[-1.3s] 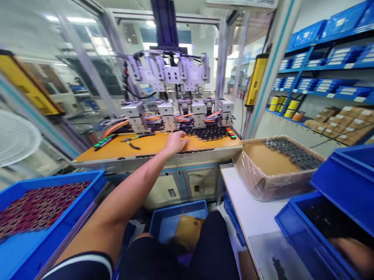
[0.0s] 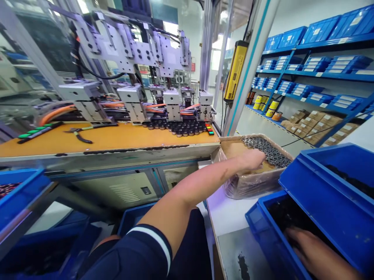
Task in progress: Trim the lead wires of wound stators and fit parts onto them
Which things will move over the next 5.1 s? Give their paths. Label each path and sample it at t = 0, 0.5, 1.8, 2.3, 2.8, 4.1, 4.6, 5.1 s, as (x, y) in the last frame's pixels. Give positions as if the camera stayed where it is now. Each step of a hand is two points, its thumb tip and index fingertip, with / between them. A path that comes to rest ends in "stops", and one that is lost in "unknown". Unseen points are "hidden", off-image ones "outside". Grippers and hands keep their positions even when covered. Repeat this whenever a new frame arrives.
grey stator core: hidden (189, 210) (206, 263) (205, 269) (206, 273) (176, 258) (176, 248) (190, 244)
black plastic end cap: hidden (276, 216) (212, 268) (211, 274) outside hidden (177, 244) (186, 242)
left hand: (263, 168)/(262, 165) (191, 221)/(198, 205) outside/(216, 250) outside/(215, 258) outside/(215, 261) (179, 278)/(179, 255) outside/(191, 242) (194, 279)/(203, 237)
right hand: (295, 245)/(282, 237) (281, 226)/(277, 215) (219, 275)/(215, 269) (220, 277)/(209, 271) outside/(211, 276) unknown

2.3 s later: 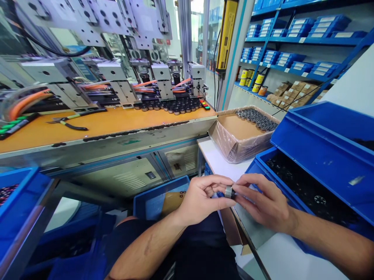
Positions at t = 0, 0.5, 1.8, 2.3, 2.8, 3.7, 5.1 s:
grey stator core: (228, 191) (229, 194) (208, 186) (204, 186) (214, 181) (229, 189) (236, 195)
black plastic end cap: (233, 193) (233, 197) hidden (204, 183) (211, 181) (226, 188) hidden
left hand: (237, 208)/(234, 185) (235, 210)/(234, 186) (214, 195)/(210, 184) (219, 198)/(214, 180) (223, 195)/(222, 176) (239, 206)/(233, 183) (241, 205)/(240, 189)

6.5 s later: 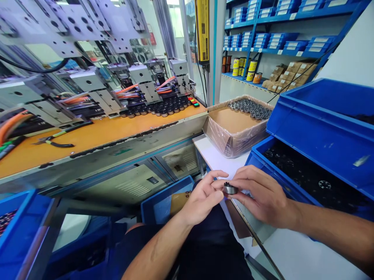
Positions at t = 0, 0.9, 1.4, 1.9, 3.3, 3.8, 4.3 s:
black-handled wire cutters: (50, 141) (50, 141) (50, 141) (50, 141) (50, 141) outside (25, 116)
left hand: (223, 192)/(228, 176) (145, 111)/(142, 109) (121, 151)/(114, 143) (21, 179)/outside outside outside outside
right hand: (232, 192)/(228, 186) (231, 195)/(222, 182) unknown

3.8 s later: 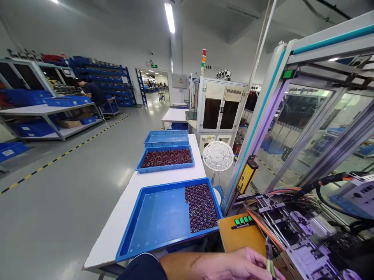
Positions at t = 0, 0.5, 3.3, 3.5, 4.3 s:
black-handled wire cutters: (269, 258) outside outside outside (341, 255)

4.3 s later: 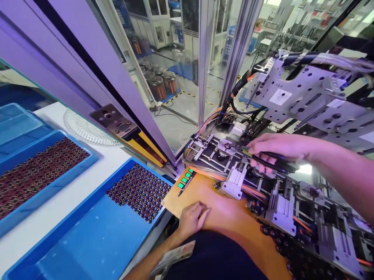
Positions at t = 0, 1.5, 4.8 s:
black-handled wire cutters: (256, 157) (305, 180) outside
left hand: (207, 209)/(207, 209) (231, 157)/(231, 149) unknown
right hand: (246, 156)/(251, 160) (297, 175)/(303, 187) outside

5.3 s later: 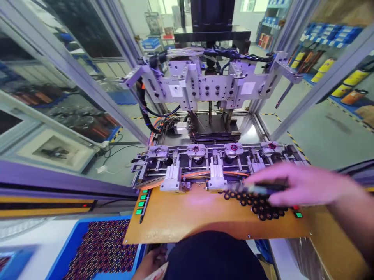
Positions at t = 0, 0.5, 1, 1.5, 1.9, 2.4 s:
black-handled wire cutters: (252, 188) (197, 205) (201, 204) stops
copper-wound stator: (196, 149) (196, 149) (195, 149) (195, 148) (156, 223) (161, 213)
copper-wound stator: (234, 147) (234, 147) (234, 147) (231, 148) (191, 206) (166, 213)
right hand: (265, 200)/(243, 183) (198, 208)/(199, 207) (233, 169)/(229, 163) (231, 154)/(233, 153) (193, 208)/(192, 207) (209, 189)/(210, 181)

